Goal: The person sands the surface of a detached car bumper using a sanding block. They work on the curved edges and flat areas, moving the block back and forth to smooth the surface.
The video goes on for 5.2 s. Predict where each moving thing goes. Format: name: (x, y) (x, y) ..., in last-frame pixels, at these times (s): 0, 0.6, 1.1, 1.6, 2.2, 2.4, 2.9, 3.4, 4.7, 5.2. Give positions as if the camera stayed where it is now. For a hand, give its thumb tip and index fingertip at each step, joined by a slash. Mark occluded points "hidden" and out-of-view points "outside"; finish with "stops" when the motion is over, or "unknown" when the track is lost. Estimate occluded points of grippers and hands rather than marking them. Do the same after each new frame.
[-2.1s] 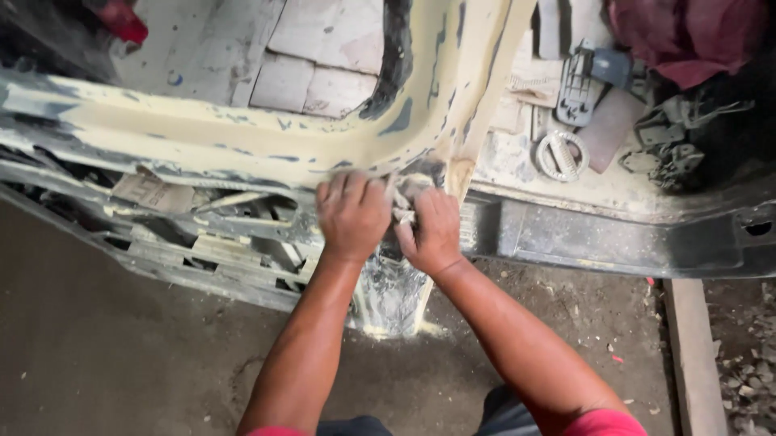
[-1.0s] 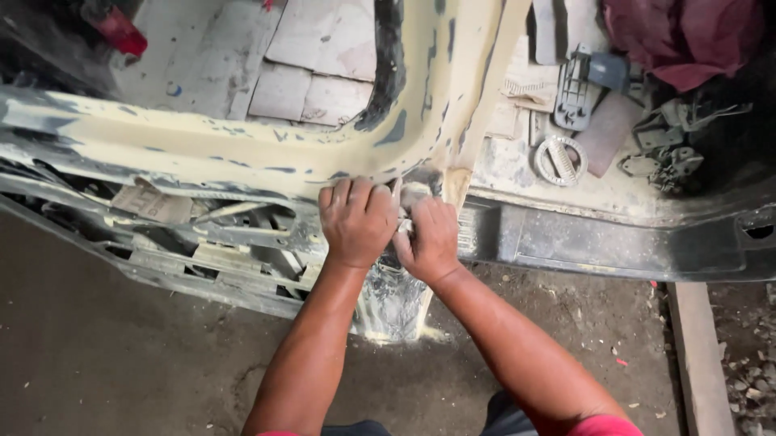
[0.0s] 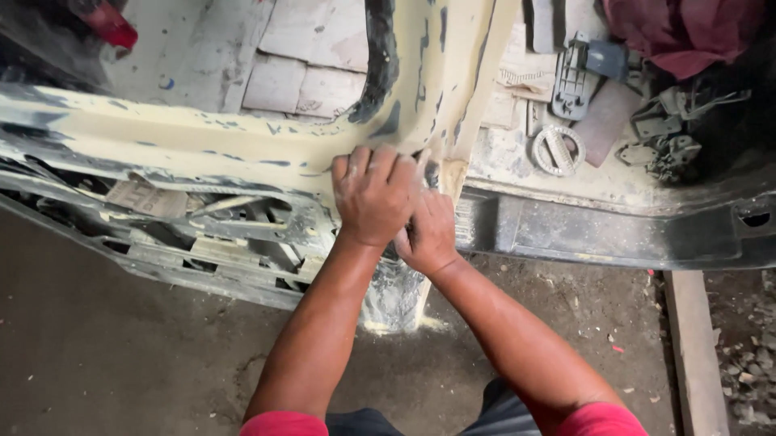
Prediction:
reddish sandpaper block: (422, 160) (413, 168) (426, 160) (426, 158) (427, 158) (410, 171) (404, 177) (422, 165) (411, 172) (434, 150)

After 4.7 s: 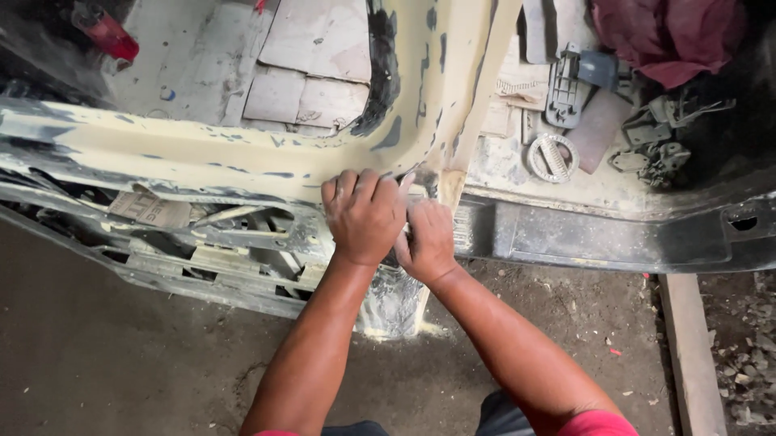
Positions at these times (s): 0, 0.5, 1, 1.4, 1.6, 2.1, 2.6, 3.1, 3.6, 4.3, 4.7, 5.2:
reddish sandpaper block: (406, 182) (428, 160) (436, 158) (436, 162) (422, 178) (411, 181) (444, 151) (371, 207) (296, 246) (271, 192) (344, 176) (349, 201)
crumpled dusty rag: (415, 196) hidden hidden hidden hidden (417, 198) (414, 202) (412, 207) (332, 239) (410, 228) (408, 208) (409, 210)
left hand: (405, 178)/(394, 190) (406, 177)/(399, 191) (419, 167)/(410, 179) (421, 170)/(412, 179) (415, 174)/(403, 189) (409, 180)/(392, 196) (428, 162)/(414, 172) (366, 205)/(357, 211) (299, 235)/(295, 236) (278, 196)/(274, 187) (342, 189)/(341, 169) (358, 194)/(342, 194)
right hand: (399, 230)/(407, 216) (397, 232)/(404, 214) (397, 233)/(406, 217) (397, 235)/(402, 218) (396, 233)/(409, 223) (397, 232)/(406, 215) (401, 233)/(404, 214) (423, 219)/(420, 200) (350, 244)/(361, 227) (403, 232)/(405, 223) (411, 223)/(415, 205) (411, 221)/(414, 203)

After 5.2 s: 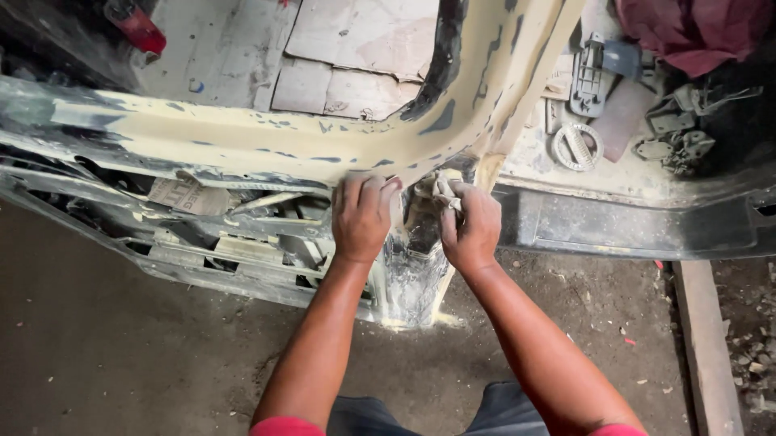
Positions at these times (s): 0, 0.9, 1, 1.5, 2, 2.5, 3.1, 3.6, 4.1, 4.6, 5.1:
reddish sandpaper block: (390, 185) (394, 185) (411, 177) (392, 185) (378, 163) (290, 132) (305, 138) (191, 149) (160, 218) (202, 233) (195, 252)
crumpled dusty rag: (446, 194) (447, 194) (445, 190) (447, 192) (450, 179) (454, 181) (458, 188) (464, 142) (201, 155) (423, 140) (154, 174)
left hand: (399, 179)/(384, 178) (404, 181)/(383, 184) (415, 178)/(392, 183) (407, 178)/(388, 185) (381, 169)/(367, 172) (287, 139)/(281, 142) (318, 168)/(322, 148) (203, 150)/(201, 148) (156, 222)/(169, 210) (187, 227)/(200, 227) (179, 248)/(188, 243)
right hand: (448, 204)/(452, 186) (449, 204)/(452, 187) (449, 203)/(452, 186) (448, 203)/(453, 182) (451, 203)/(455, 181) (451, 203)/(454, 185) (459, 205)/(459, 186) (474, 162)/(460, 141) (221, 165)/(205, 142) (421, 167)/(417, 138) (172, 189)/(147, 161)

